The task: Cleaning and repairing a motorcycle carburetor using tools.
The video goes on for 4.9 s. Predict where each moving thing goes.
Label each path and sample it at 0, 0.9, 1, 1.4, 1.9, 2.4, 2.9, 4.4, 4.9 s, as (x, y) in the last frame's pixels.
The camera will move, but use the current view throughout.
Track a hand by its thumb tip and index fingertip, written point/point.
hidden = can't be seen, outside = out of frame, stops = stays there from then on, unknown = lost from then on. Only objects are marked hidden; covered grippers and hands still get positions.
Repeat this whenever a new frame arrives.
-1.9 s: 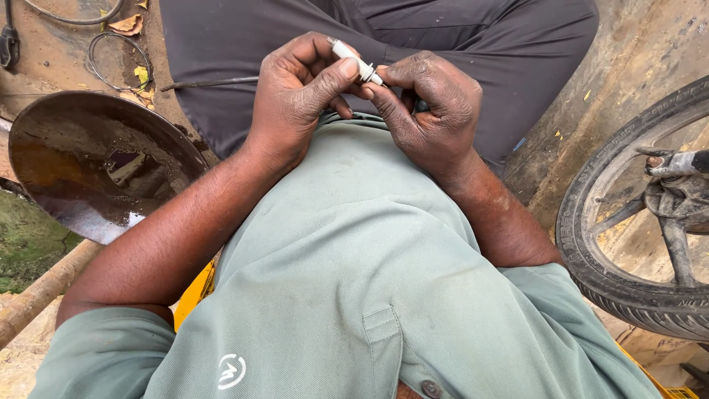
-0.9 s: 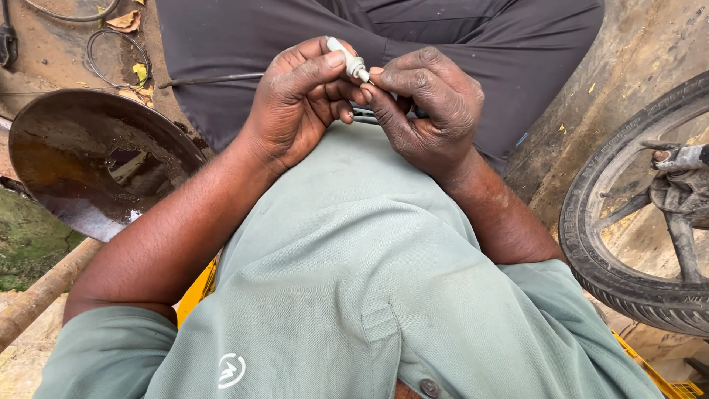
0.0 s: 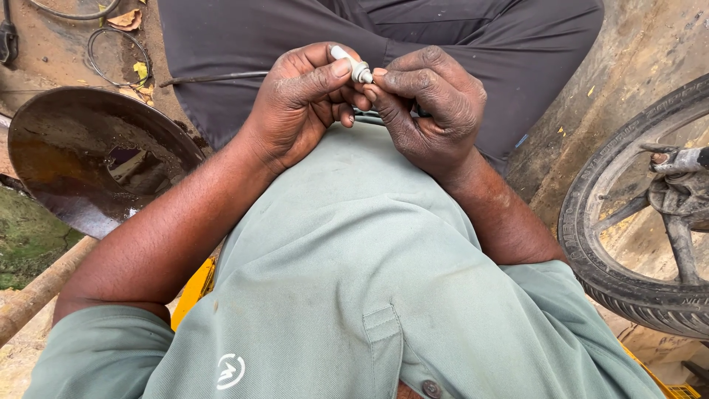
white valve plunger with needle tip: (353, 65) (355, 69) (355, 70) (351, 65) (350, 67) (350, 63) (343, 53) (557, 1) outside
green-handled screwdriver: hidden hidden hidden hidden hidden (421, 111) (421, 101) (571, 66) (538, 86)
left hand: (344, 63)/(359, 72) (338, 54)/(354, 77) (340, 56)/(355, 77) (338, 55)/(354, 74) (340, 58)/(355, 77) (345, 64)/(358, 72) (338, 58)/(347, 61) unknown
right hand: (366, 86)/(379, 80) (359, 92)/(373, 85) (356, 85)/(370, 82) (355, 85)/(368, 79) (355, 86)/(371, 82) (363, 86)/(378, 82) (373, 78)/(388, 73) (549, 28)/(556, 4) (553, 22)/(549, 3)

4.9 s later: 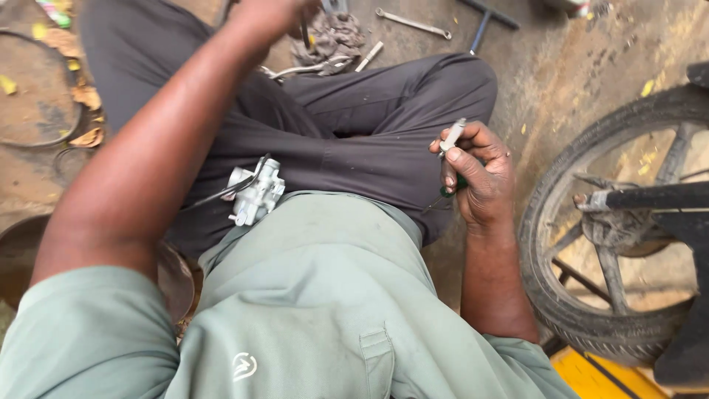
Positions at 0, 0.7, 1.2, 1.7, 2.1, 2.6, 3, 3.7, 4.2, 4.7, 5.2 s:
white valve plunger with needle tip: (452, 137) (448, 180) (435, 189) (439, 193) (435, 192) (423, 177) (434, 168) (418, 163) (408, 172) (378, 207) (380, 203)
blue solenoid with wire and yellow connector: hidden (367, 137) (386, 180) (392, 189) (385, 189) (383, 180) (367, 176) (360, 179) (349, 180) (347, 184) (357, 185)
green-handled screwdriver: (451, 187) (446, 221) (432, 199) (434, 200) (430, 201) (424, 200) (438, 198) (434, 201) (443, 196) (431, 225) (430, 220)
right hand: (450, 151)/(447, 137) (442, 189)/(440, 178) (391, 207)/(397, 167) (396, 209)/(400, 174) (394, 208)/(396, 178) (394, 188)/(397, 171) (421, 162)/(414, 157) (413, 163)/(405, 148) (407, 193)/(398, 165) (388, 220)/(385, 198) (384, 212)/(383, 194)

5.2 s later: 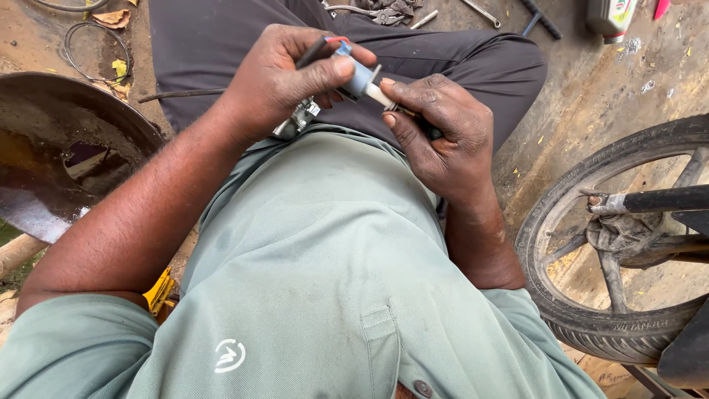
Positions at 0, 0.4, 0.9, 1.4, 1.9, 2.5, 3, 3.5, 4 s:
white valve plunger with needle tip: (380, 98) (400, 84) (397, 84) (394, 85) (394, 93) (388, 81) (391, 79) (388, 80) (380, 82)
blue solenoid with wire and yellow connector: (357, 74) (375, 76) (390, 88) (378, 67) (371, 68) (368, 51) (368, 55) stops
green-handled screwdriver: (432, 132) (442, 117) (418, 134) (435, 119) (431, 123) (428, 115) (429, 112) (425, 112) (417, 112)
left hand: (352, 66)/(365, 62) (371, 96)/(373, 60) (412, 123)/(381, 70) (379, 65)/(362, 58) (387, 81)/(364, 69) (367, 63)/(368, 33) (366, 64)/(366, 38) (368, 72)/(366, 42) (363, 75)/(366, 30)
right hand: (381, 113)/(387, 83) (394, 95)/(410, 78) (408, 100)/(401, 90) (389, 95)/(407, 78) (385, 96)/(404, 87) (382, 95)/(396, 71) (391, 89)/(402, 83) (388, 90)/(399, 83) (379, 94)/(390, 83)

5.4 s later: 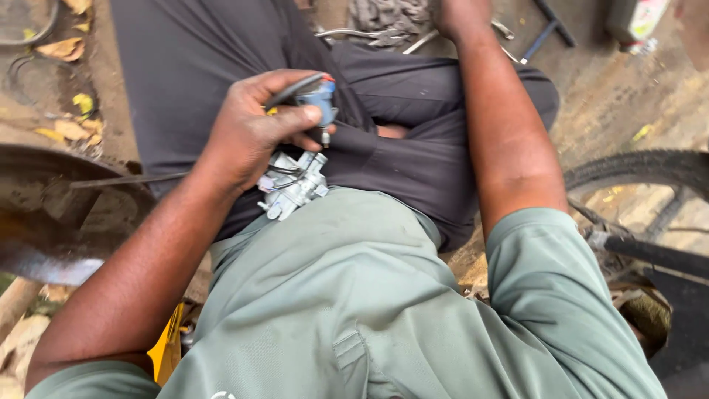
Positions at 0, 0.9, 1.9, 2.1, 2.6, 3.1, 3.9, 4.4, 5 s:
blue solenoid with wire and yellow connector: (317, 102) (346, 108) (360, 181) (364, 178) (382, 161) (379, 158) (381, 167) (385, 172) (388, 176)
green-handled screwdriver: hidden hidden (428, 186) (431, 178) (422, 207) (444, 194) (454, 193) (455, 195) (460, 197)
left hand: (317, 110)/(325, 83) (347, 139)/(349, 75) (337, 192)/(368, 159) (345, 193)/(370, 167) (357, 173)/(370, 128) (350, 162)/(365, 135) (356, 170)/(370, 143) (360, 175)/(373, 150) (362, 178)/(374, 154)
right hand: (443, 8)/(445, 4) outside (383, 179)/(384, 169) (383, 167)/(386, 160) (414, 154)/(417, 145) (410, 168)/(415, 163) (406, 179)/(418, 171) (408, 184)/(418, 173) (410, 185)/(419, 174)

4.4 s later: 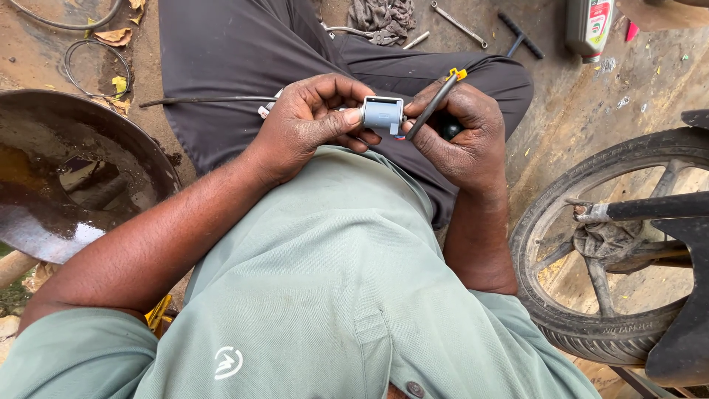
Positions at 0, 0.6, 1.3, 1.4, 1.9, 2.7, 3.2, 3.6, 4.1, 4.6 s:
green-handled screwdriver: (449, 130) (453, 130) (453, 132) (453, 132) (447, 134) (448, 140) (448, 139) (444, 139) (441, 140) (438, 141)
left hand: (359, 113)/(370, 97) (362, 115)/(372, 99) (362, 120)/(371, 100) (362, 120)/(370, 100) (363, 122)/(371, 101) (361, 118)/(370, 99) (362, 119)/(370, 99) (361, 121)/(369, 101) stops
right hand: (404, 125)/(413, 110) (406, 124)/(414, 111) (406, 123)/(412, 111) (406, 122)/(412, 111) (409, 116)/(413, 120) (402, 123)/(412, 115) (404, 122)/(414, 114) (402, 124)/(410, 120) (410, 118)/(414, 127) (405, 129)/(412, 131)

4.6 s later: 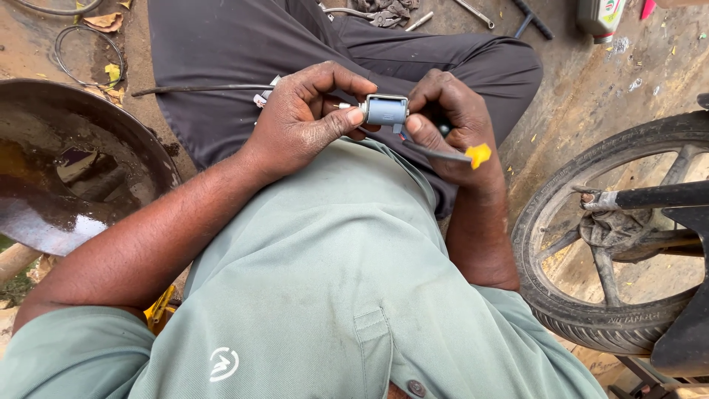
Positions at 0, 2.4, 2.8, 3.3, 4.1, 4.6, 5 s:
white valve plunger with needle tip: (350, 106) (315, 24) (320, 1) outside hidden hidden hidden
blue solenoid with wire and yellow connector: (385, 110) (339, 46) (340, 38) (313, 12) outside outside (314, 3)
green-handled screwdriver: (442, 130) (466, 41) (466, 41) (466, 41) hidden hidden hidden
metal pliers: (356, 12) (356, 12) (356, 12) (377, 35) (416, 35) (353, 71) (351, 74)
left hand: (361, 115)/(370, 93) (324, 26)/(337, 4) (322, 13)/outside outside outside outside outside
right hand: (407, 118)/(415, 119) (409, 25)/(406, 17) (396, 25)/(395, 16) (396, 51)/(399, 31) (416, 58)/(422, 32) (389, 107)/(369, 83) (380, 107)/(365, 85)

